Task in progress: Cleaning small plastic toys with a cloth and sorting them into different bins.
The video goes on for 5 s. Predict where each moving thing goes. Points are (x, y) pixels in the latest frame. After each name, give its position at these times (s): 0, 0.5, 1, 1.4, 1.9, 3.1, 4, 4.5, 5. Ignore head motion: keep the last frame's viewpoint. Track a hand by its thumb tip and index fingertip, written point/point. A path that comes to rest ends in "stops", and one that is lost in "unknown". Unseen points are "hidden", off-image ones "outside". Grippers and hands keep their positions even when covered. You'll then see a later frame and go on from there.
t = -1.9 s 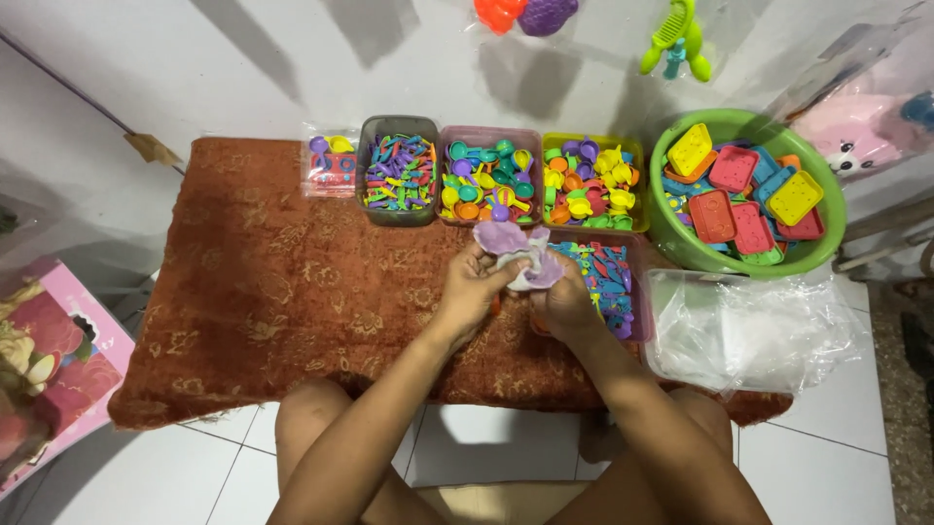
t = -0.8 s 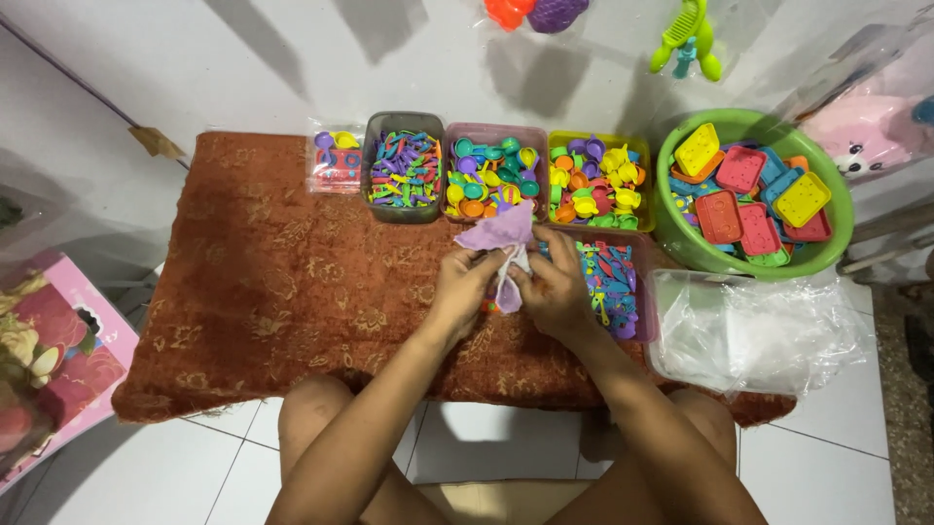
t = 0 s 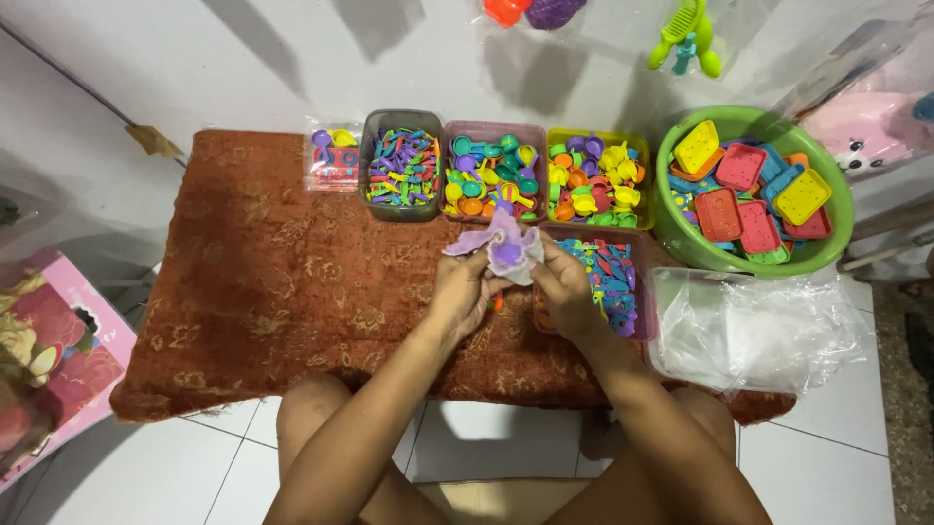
small purple toy cup: (506, 254) hidden hidden hidden (504, 265) (520, 254) (530, 256) (536, 257) (516, 256)
left hand: (496, 249)/(498, 243) (488, 246)/(497, 255) (494, 240)/(499, 258) (498, 242)/(499, 246) (499, 238)/(496, 240) (512, 248)/(512, 240) (516, 249)/(506, 248) (534, 263)/(522, 246) (500, 236)/(498, 256)
right hand: (527, 264)/(509, 249) (506, 269)/(508, 265) (505, 269)/(514, 267) (506, 268)/(515, 263) (506, 272)/(509, 270) (535, 255)/(531, 255) (516, 265)/(506, 260) (544, 241)/(543, 256) (521, 267)/(513, 257)

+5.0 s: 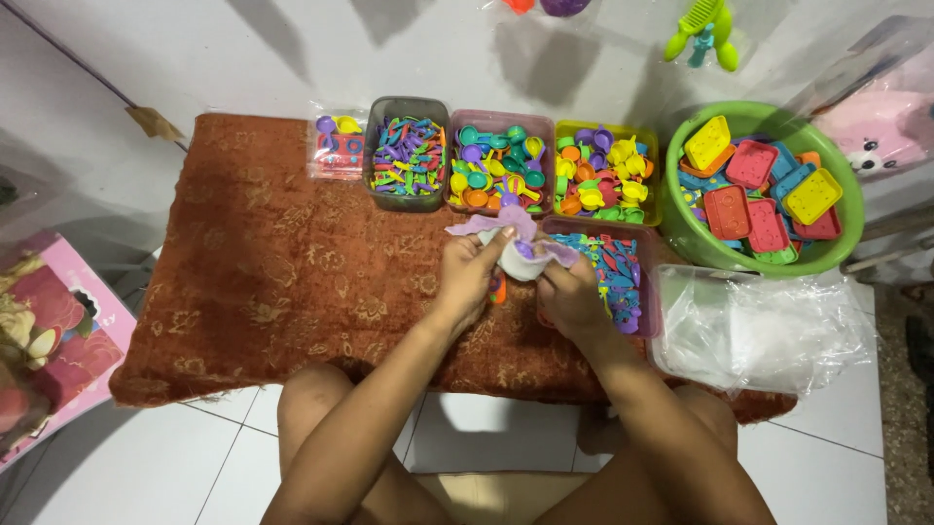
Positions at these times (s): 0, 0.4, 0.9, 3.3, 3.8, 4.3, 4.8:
purple and white cloth: (517, 245) (520, 239) (523, 246) (535, 238) (534, 229) (535, 250) (516, 257)
small purple toy cup: (525, 249) (518, 252) (529, 264) (531, 253) (521, 228) hidden hidden
left hand: (509, 229)/(507, 249) (512, 234)/(518, 244) (533, 256)/(520, 249) unknown
right hand: (530, 261)/(522, 250) (527, 249)/(529, 248) (539, 240)/(539, 239) (557, 234)/(543, 235) (533, 258)/(534, 237) (540, 266)/(533, 251) (501, 289)/(521, 260)

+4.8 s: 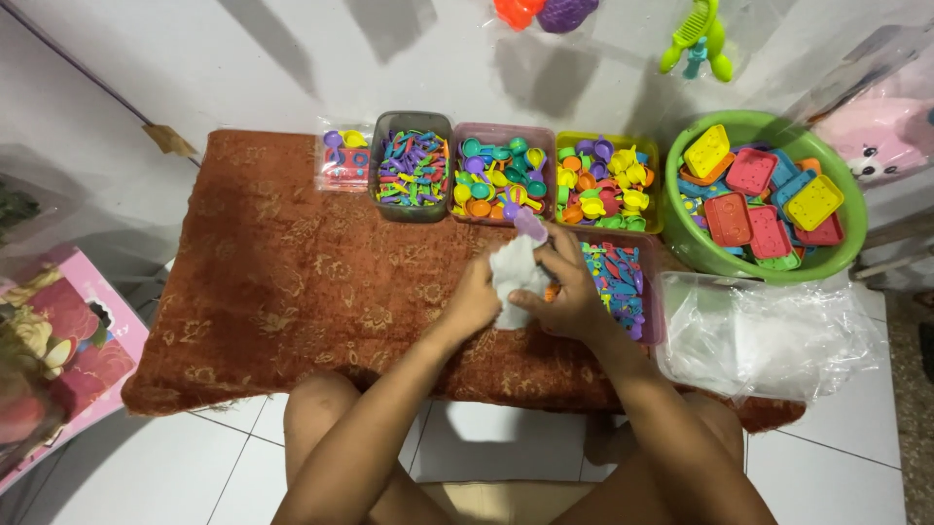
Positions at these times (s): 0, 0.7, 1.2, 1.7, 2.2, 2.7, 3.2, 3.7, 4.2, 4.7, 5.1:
purple and white cloth: (518, 268) (502, 269) (543, 253) (526, 290) (518, 299) (503, 245) (523, 308) (507, 283) (500, 302) (507, 289) (530, 303)
small purple toy cup: hidden hidden (505, 240) (515, 245) (510, 246) (493, 265) (514, 244) (509, 242) (513, 253) (516, 244) (518, 260)
left hand: (517, 283)/(520, 254) (506, 246)/(511, 278) (512, 255)/(502, 228) (516, 258)/(515, 236) (512, 249)/(517, 238) (493, 245)/(496, 274) (513, 247)/(517, 227) (516, 246)/(505, 233) (505, 240)/(508, 246) (514, 248)/(508, 230) (524, 278)/(529, 241)
right hand: (503, 299)/(523, 270) (500, 293)/(503, 263) (544, 252)/(555, 238) (520, 299)/(513, 260) (512, 306)/(509, 261) (514, 286)/(498, 265) (530, 287)/(514, 251) (529, 273)/(522, 252) (512, 271)/(521, 271) (528, 259)/(526, 257) (537, 258)/(534, 264)

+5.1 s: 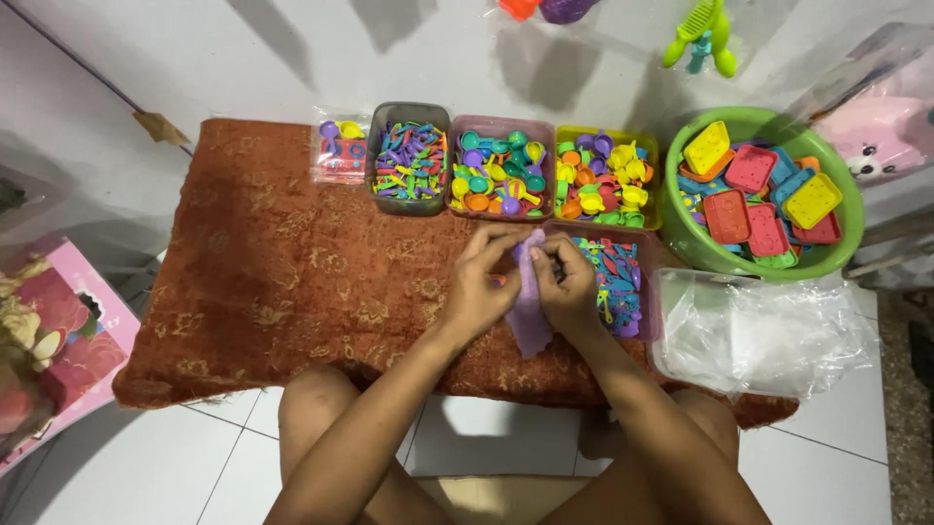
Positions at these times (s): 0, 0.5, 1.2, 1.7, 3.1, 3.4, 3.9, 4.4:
purple and white cloth: (530, 296) (526, 295) (531, 282) (533, 284) (519, 291) (536, 294) (526, 275) (515, 286)

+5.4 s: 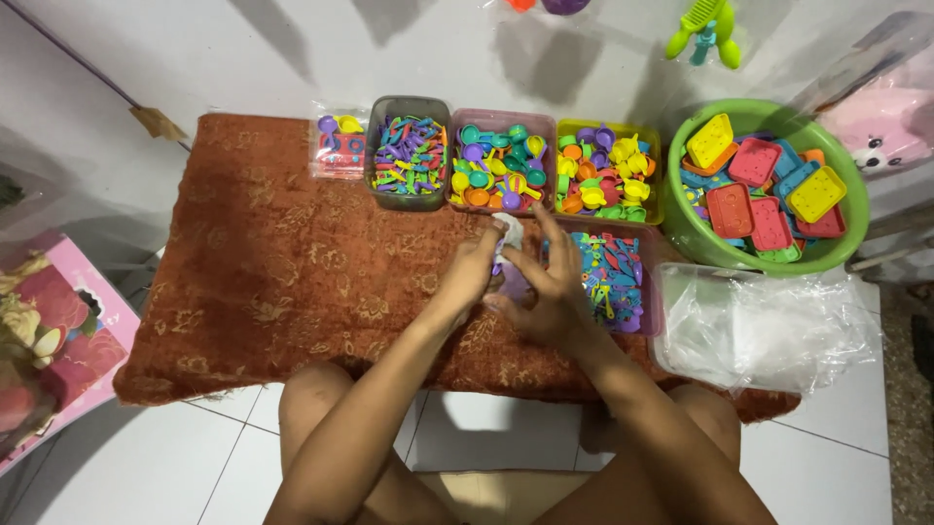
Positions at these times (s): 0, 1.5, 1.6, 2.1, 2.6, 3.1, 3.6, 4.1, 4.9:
purple and white cloth: (509, 261) (512, 237) (512, 239) (519, 272) (526, 271) (507, 266) (536, 264) (515, 249) (519, 274)
small purple toy cup: (496, 268) (500, 251) (505, 252) (512, 243) (520, 233) (504, 255) (525, 231) (496, 252) (503, 239)
left hand: (507, 218)/(502, 264) (502, 226)/(509, 253) (503, 227)/(510, 248) (515, 231)/(524, 223) (514, 242)/(520, 221) (504, 225)/(509, 246) (522, 242)/(528, 213) (498, 229)/(498, 265) (495, 220)/(500, 231)
right hand: (481, 296)/(501, 252) (521, 266)/(505, 247) (522, 266)/(507, 251) (508, 274)/(510, 255) (511, 265)/(518, 256) (495, 286)/(505, 254) (518, 286)/(524, 251) (513, 267)/(501, 250) (537, 246)/(526, 233)

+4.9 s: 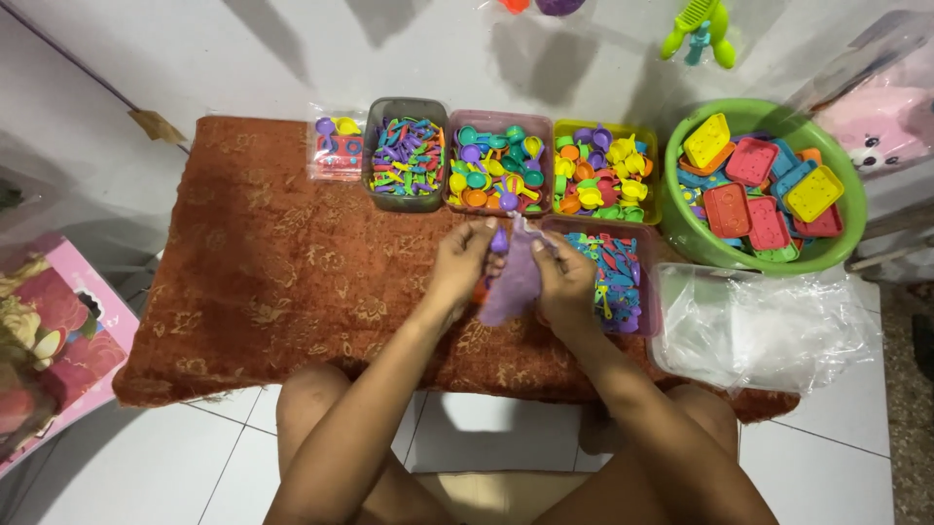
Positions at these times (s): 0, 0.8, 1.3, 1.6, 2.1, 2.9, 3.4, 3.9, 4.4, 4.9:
purple and white cloth: (515, 276) (522, 274) (512, 271) (526, 278) (511, 274) (507, 262) (516, 260) (510, 282) (535, 234) (517, 248)
small purple toy cup: (499, 241) (511, 249) (516, 239) (524, 242) (499, 237) (505, 252) (511, 244) (526, 241) (479, 231) (467, 248)
left hand: (491, 222)/(496, 233) (507, 234)/(495, 240) (509, 237)/(509, 228) (521, 253)/(521, 233) (487, 226)/(502, 220) (498, 236)/(510, 243) (501, 236)/(510, 231) (520, 248)/(516, 228) (485, 237)/(480, 219) (509, 264)/(495, 246)
right hand: (533, 247)/(522, 234) (524, 252)/(524, 251) (515, 257)/(519, 256) (530, 248)/(527, 254) (521, 251)/(519, 250) (524, 244)/(525, 238) (527, 242)/(530, 235) (531, 252)/(532, 250) (592, 216)/(584, 202) (579, 220)/(565, 205)

